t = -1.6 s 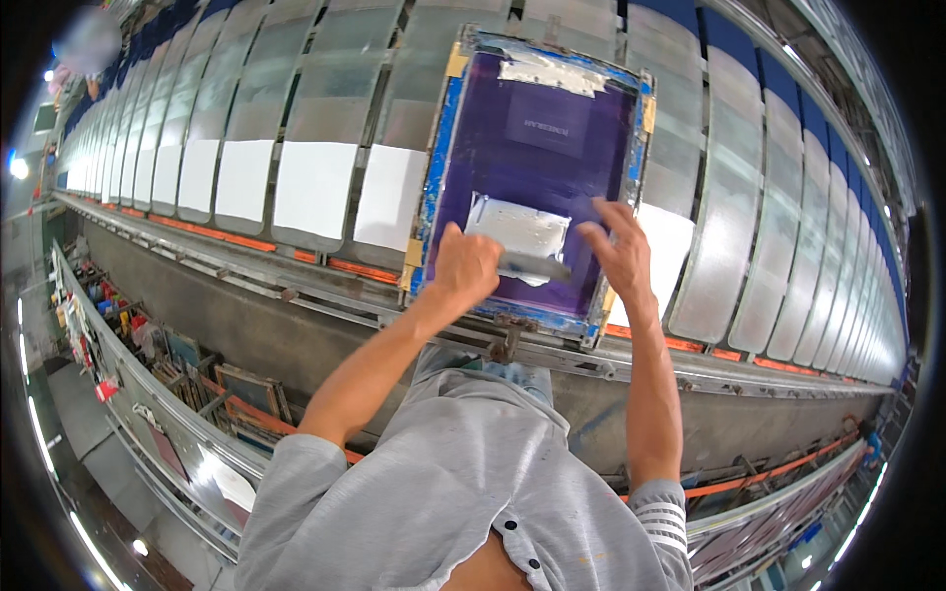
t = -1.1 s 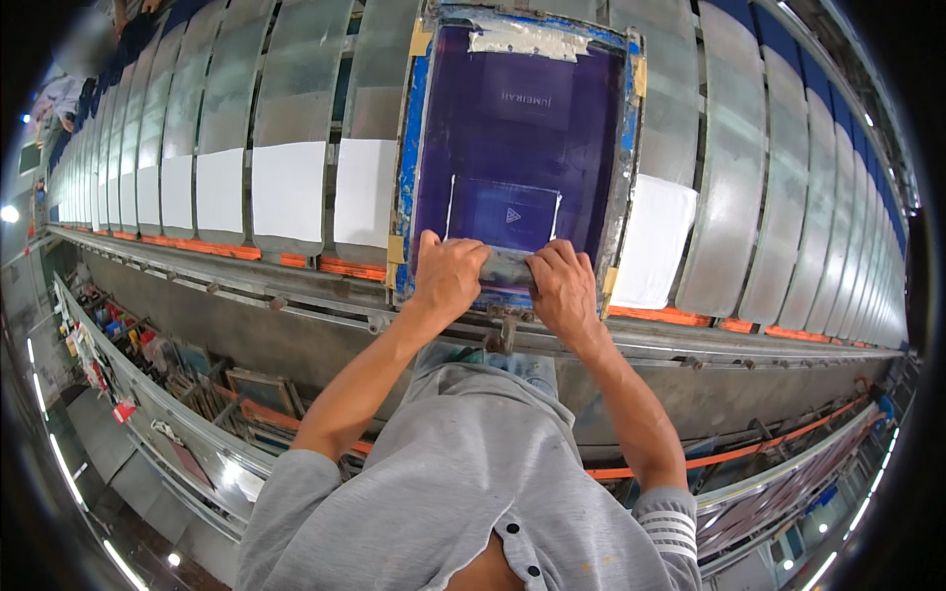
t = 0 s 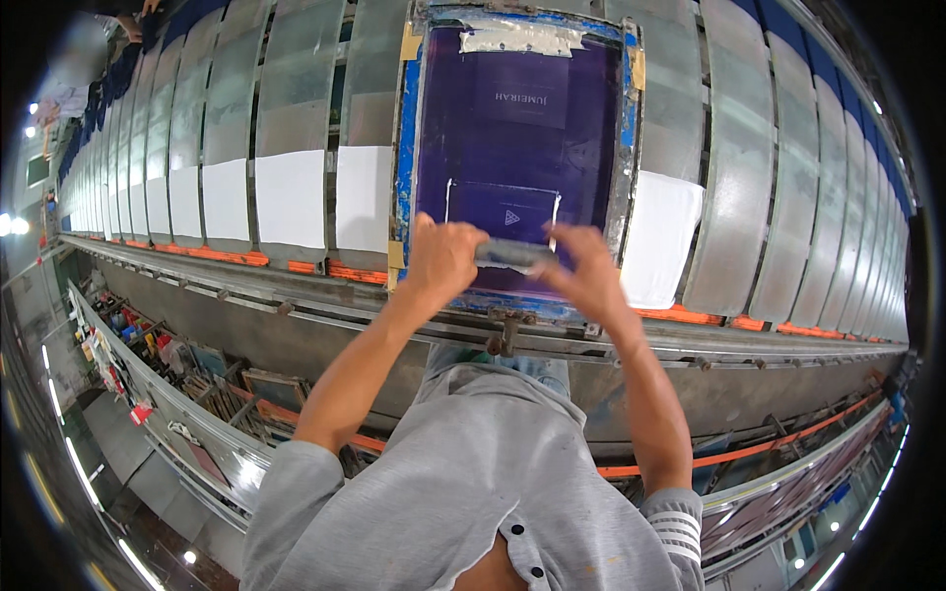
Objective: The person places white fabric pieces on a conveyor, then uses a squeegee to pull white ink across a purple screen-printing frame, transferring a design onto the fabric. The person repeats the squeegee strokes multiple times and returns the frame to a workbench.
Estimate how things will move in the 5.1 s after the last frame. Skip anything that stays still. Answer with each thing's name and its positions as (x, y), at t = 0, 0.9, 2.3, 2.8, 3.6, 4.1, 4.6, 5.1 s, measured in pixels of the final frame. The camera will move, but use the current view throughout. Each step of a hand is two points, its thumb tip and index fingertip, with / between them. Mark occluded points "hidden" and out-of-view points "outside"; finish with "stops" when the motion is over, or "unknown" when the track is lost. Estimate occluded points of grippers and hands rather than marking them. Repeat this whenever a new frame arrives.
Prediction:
purple screen-printing frame: (514, 160) (420, 146) (410, 152) (410, 152) (410, 152) (412, 157) (319, 151) (330, 153)
gray squeegee: (503, 256) (405, 257) (404, 251) (403, 249) (411, 197) (397, 267) (308, 248) (313, 242)
left hand: (463, 251)/(484, 242) (363, 266)/(382, 245) (375, 250)/(390, 241) (373, 249)/(390, 238) (371, 201)/(388, 190) (367, 280)/(378, 254) (277, 259)/(291, 236) (287, 250)/(299, 234)
right hand: (540, 265)/(551, 231) (522, 173)/(554, 153) (434, 257)/(431, 254) (438, 258)/(431, 248) (491, 179)/(530, 155) (522, 172)/(550, 149) (398, 163)/(426, 141) (407, 162)/(434, 139)

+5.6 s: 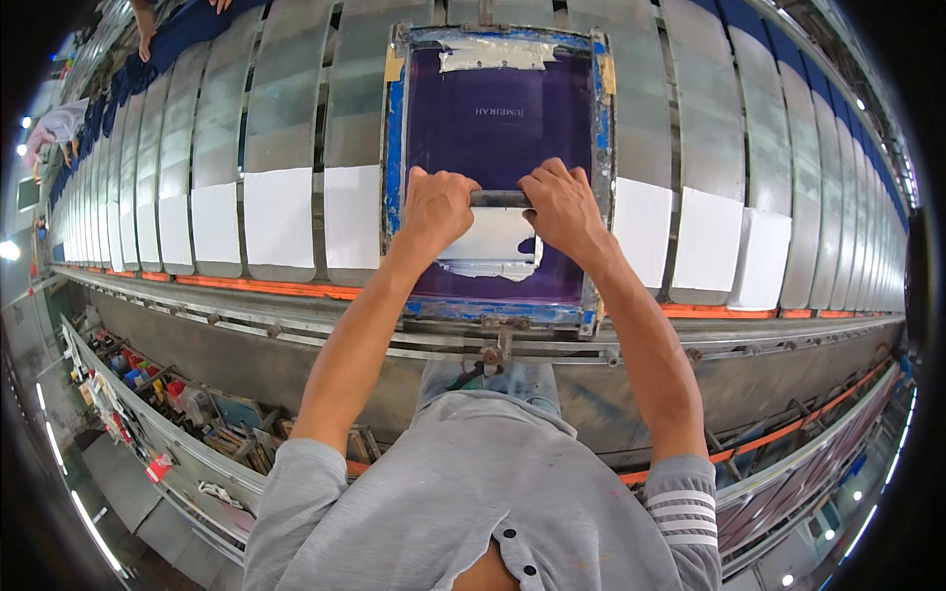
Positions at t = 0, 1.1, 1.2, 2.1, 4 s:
purple screen-printing frame: (498, 174) (498, 174) (498, 174) (466, 165) (385, 169)
gray squeegee: (497, 199) (495, 242) (492, 276) (452, 278) (379, 241)
left hand: (459, 201)/(475, 196) (462, 240)/(480, 228) (461, 272)/(478, 260) (411, 287)/(426, 267) (351, 246)/(367, 236)
right hand: (530, 207)/(529, 192) (530, 247)/(529, 240) (528, 285)/(525, 275) (568, 190)/(590, 175) (415, 248)/(406, 237)

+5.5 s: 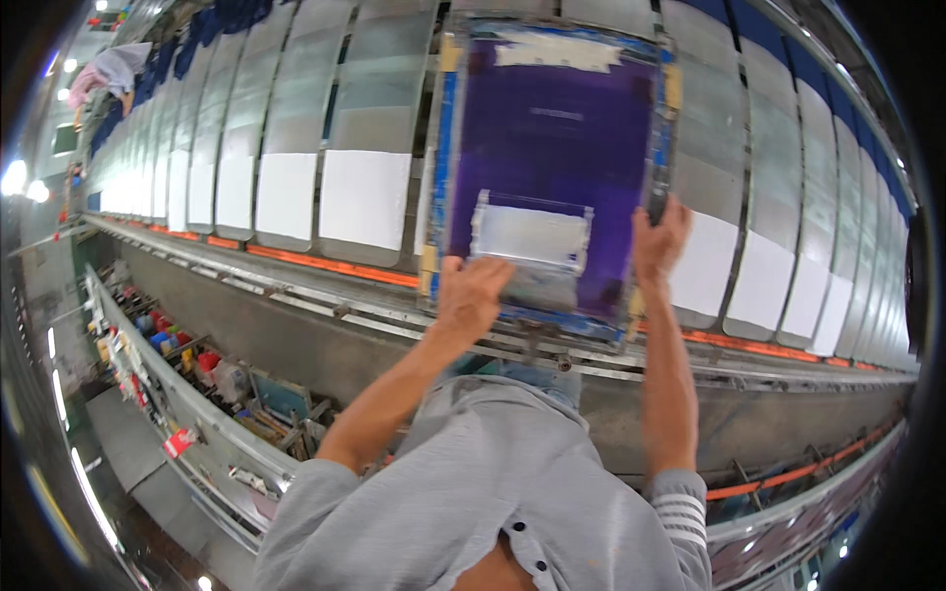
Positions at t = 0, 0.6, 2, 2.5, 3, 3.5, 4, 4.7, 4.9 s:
purple screen-printing frame: (553, 177) (484, 165) (481, 172) (481, 172) (481, 172) (447, 163) (388, 158) stops
gray squeegee: (528, 284) (456, 260) (470, 207) (469, 221) (474, 209) (419, 263) (361, 246) (373, 186) (366, 236)
left hand: (488, 289)/(510, 267) (414, 266)/(435, 248) (434, 214)/(452, 205) (435, 220)/(454, 211) (428, 214)/(447, 202) (383, 272)/(399, 250) (325, 251)/(344, 235) (345, 193)/(361, 186) (345, 231)/(355, 227)
right hand: (640, 212)/(668, 195) (566, 198)/(599, 181) (506, 219)/(499, 213) (503, 233)/(498, 225) (566, 194)/(603, 179) (542, 186)/(569, 172) (467, 178)/(495, 162) (391, 199)/(392, 179) (391, 239)/(388, 232)

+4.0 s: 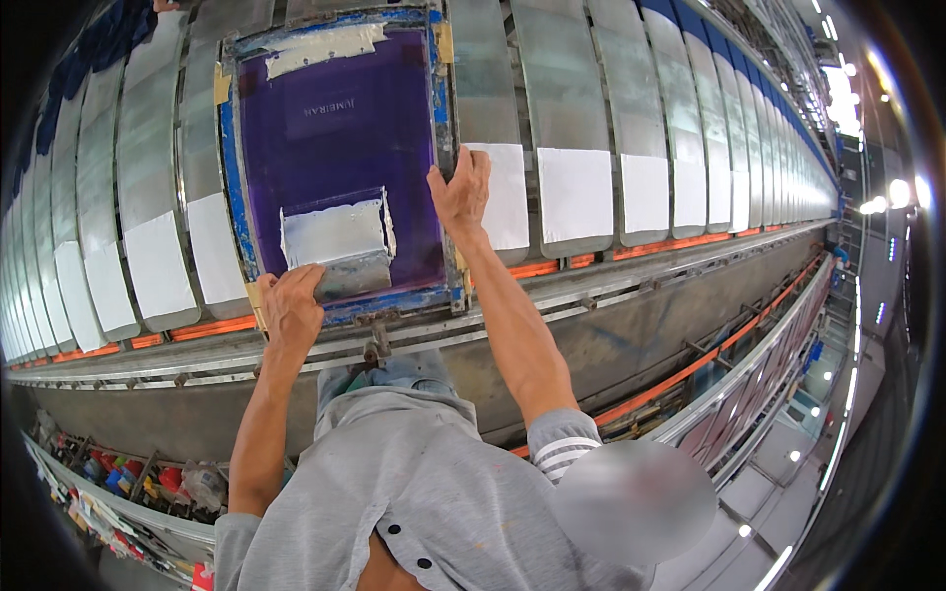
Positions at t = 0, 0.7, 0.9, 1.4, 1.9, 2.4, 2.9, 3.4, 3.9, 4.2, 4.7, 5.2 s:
purple screen-printing frame: (340, 168) (341, 174) (341, 174) (341, 174) (341, 174) (341, 174) (272, 186) (257, 195) (244, 195) stops
gray squeegee: (343, 275) (341, 202) (349, 261) (347, 252) (352, 270) (347, 255) (281, 294) (263, 295) (263, 260) (253, 270) (256, 289) (259, 291)
left hand: (301, 296)/(319, 269) (305, 220)/(320, 207) (320, 264)/(330, 256) (317, 266)/(328, 255) (317, 277)/(332, 257) (307, 274)/(323, 246) (253, 312)/(261, 290) (240, 306)/(244, 303) (234, 277)/(245, 269) (232, 275)/(241, 263) (233, 294)/(242, 282) (235, 294)/(245, 281)
right hand: (433, 170)/(460, 148) (372, 210)/(364, 188) (383, 254)/(376, 248) (385, 253)/(374, 245) (381, 268)/(375, 252) (434, 174)/(462, 149) (374, 176)/(397, 151) (357, 182)/(375, 159) (275, 229)/(279, 201) (277, 262)/(272, 261) (281, 284)/(275, 279) (283, 291)/(277, 276)

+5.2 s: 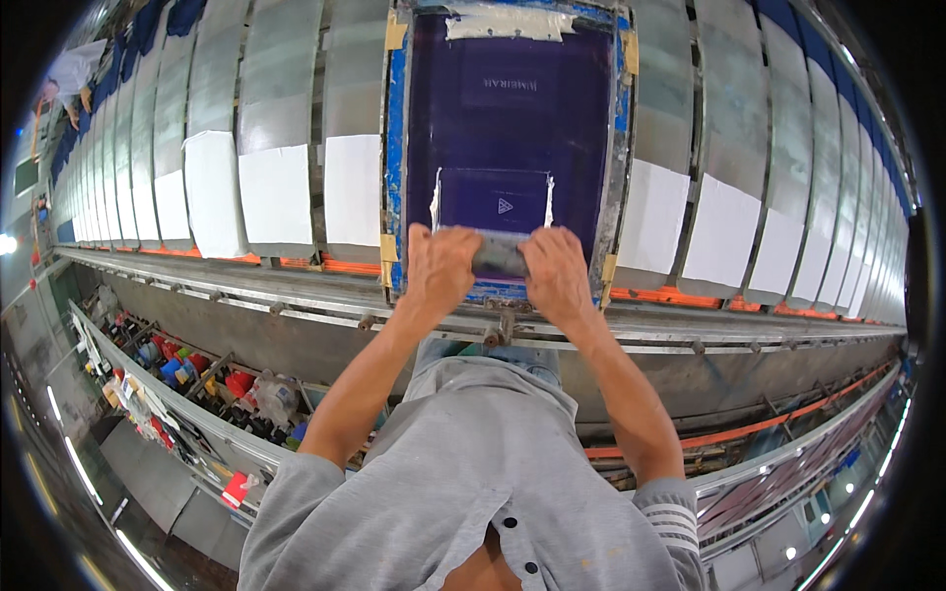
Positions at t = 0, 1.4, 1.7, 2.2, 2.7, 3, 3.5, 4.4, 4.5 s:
purple screen-printing frame: (507, 151) (389, 140) (397, 144) (375, 147) (375, 147) (375, 147) (375, 147) (320, 143) (315, 138)
gray squeegee: (498, 254) (384, 248) (385, 246) (381, 184) (378, 188) (378, 224) (375, 231) (311, 246) (304, 242)
left hand: (464, 249)/(480, 238) (351, 254)/(364, 238) (357, 251)/(365, 240) (349, 192)/(365, 183) (347, 204)/(359, 195) (343, 228)/(358, 216) (345, 234)/(360, 220) (288, 253)/(294, 233) (284, 252)/(290, 233)
right hand: (526, 262)/(527, 246) (501, 155)/(533, 136) (508, 152)/(539, 134) (408, 202)/(404, 180) (408, 203)/(403, 192) (410, 227)/(404, 216) (402, 237)/(415, 210) (417, 154)/(447, 131) (407, 155)/(438, 131)

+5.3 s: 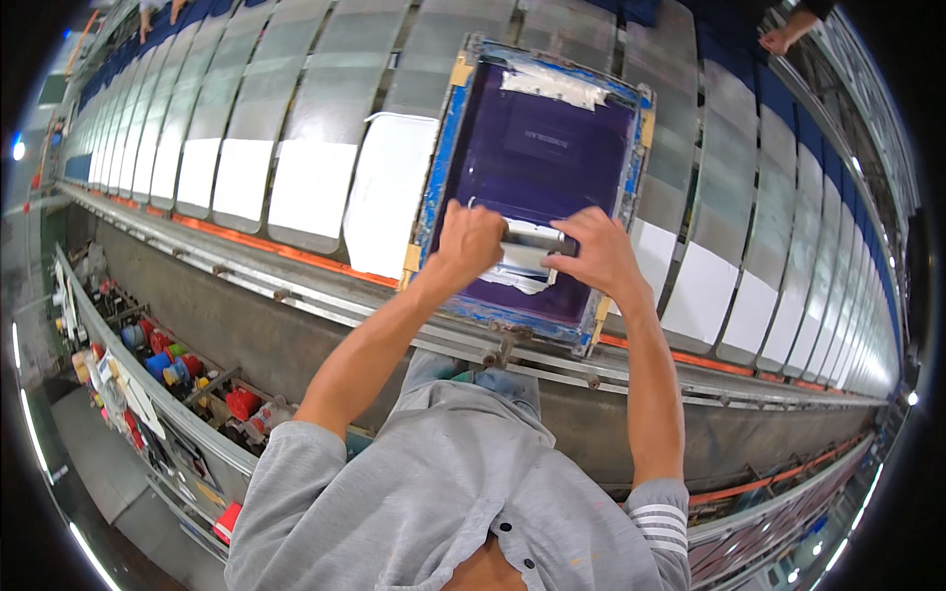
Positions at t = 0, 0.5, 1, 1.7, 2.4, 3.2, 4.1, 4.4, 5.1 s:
purple screen-printing frame: (532, 192) (532, 192) (532, 192) (532, 192) (538, 192) (447, 151) (375, 271) (382, 187) (448, 149)
gray squeegee: (526, 236) (518, 262) (520, 243) (503, 285) (503, 292) (272, 161) (259, 209) (187, 241) (309, 169)
left hand: (487, 237)/(498, 237) (480, 258)/(493, 252) (481, 241)/(489, 240) (475, 285)/(494, 270) (477, 293)/(500, 273) (243, 164)/(255, 155) (232, 221)/(230, 192) (159, 259)/(174, 202) (283, 168)/(318, 155)
right hand: (556, 255)/(562, 228) (546, 274)/(547, 263) (547, 263)/(550, 251) (591, 252)/(624, 243) (607, 253)/(637, 240) (485, 309)/(489, 281) (287, 208)/(314, 158) (367, 112)/(424, 83) (529, 183)/(554, 188)

